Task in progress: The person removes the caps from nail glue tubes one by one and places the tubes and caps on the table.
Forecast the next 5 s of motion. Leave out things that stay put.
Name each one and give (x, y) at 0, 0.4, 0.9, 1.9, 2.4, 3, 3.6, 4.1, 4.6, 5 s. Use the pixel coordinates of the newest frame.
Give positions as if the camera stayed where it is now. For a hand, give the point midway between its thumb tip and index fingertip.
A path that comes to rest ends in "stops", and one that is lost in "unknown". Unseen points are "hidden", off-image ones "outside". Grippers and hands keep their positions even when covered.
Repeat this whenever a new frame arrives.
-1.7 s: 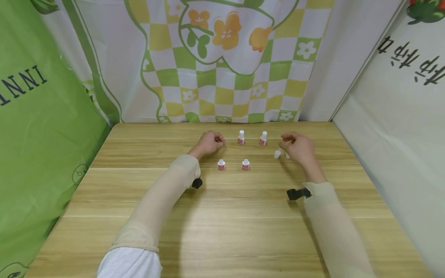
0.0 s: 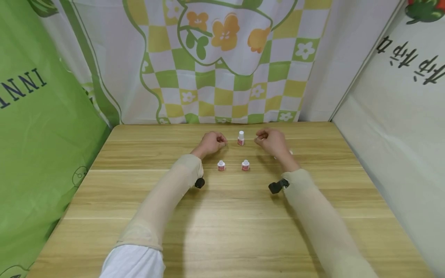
pink-labeled nail glue bottle: (241, 141) (241, 141) (241, 141) (241, 141) (240, 142) (239, 144) (236, 146) (233, 147) stops
white glue cap with brush: (241, 134) (241, 134) (241, 134) (241, 133) (240, 134) (239, 136) (237, 138) (234, 140) stops
right hand: (259, 137) (255, 138) (251, 137) (245, 135) (243, 135) (242, 137) (240, 139) (237, 140) stops

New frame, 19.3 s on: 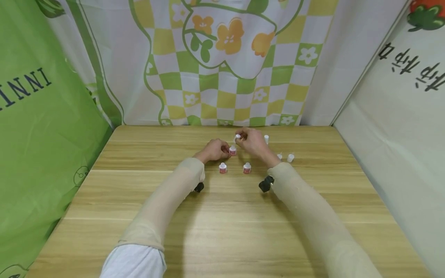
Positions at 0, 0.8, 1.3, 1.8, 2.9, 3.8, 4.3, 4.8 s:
white glue cap with brush: (238, 137) (249, 134) (260, 132) (270, 130) (301, 134) (305, 146) (305, 151) (303, 155)
left hand: (233, 154) (231, 153) (231, 154) (231, 154) (235, 151) (242, 147) (247, 144) (251, 144)
right hand: (239, 137) (251, 134) (263, 132) (274, 130) (302, 135) (307, 147) (307, 152) (304, 155)

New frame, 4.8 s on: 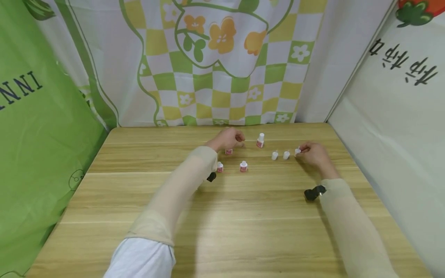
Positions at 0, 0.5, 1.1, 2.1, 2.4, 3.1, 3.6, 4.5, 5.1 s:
left hand: (247, 143) (251, 142) (252, 142) (255, 143) (253, 142) (251, 143) (252, 144) (255, 148) (254, 152)
right hand: (299, 152) (299, 154) (300, 147) (280, 137) (276, 137) (266, 136) (264, 136) (263, 141) (262, 143)

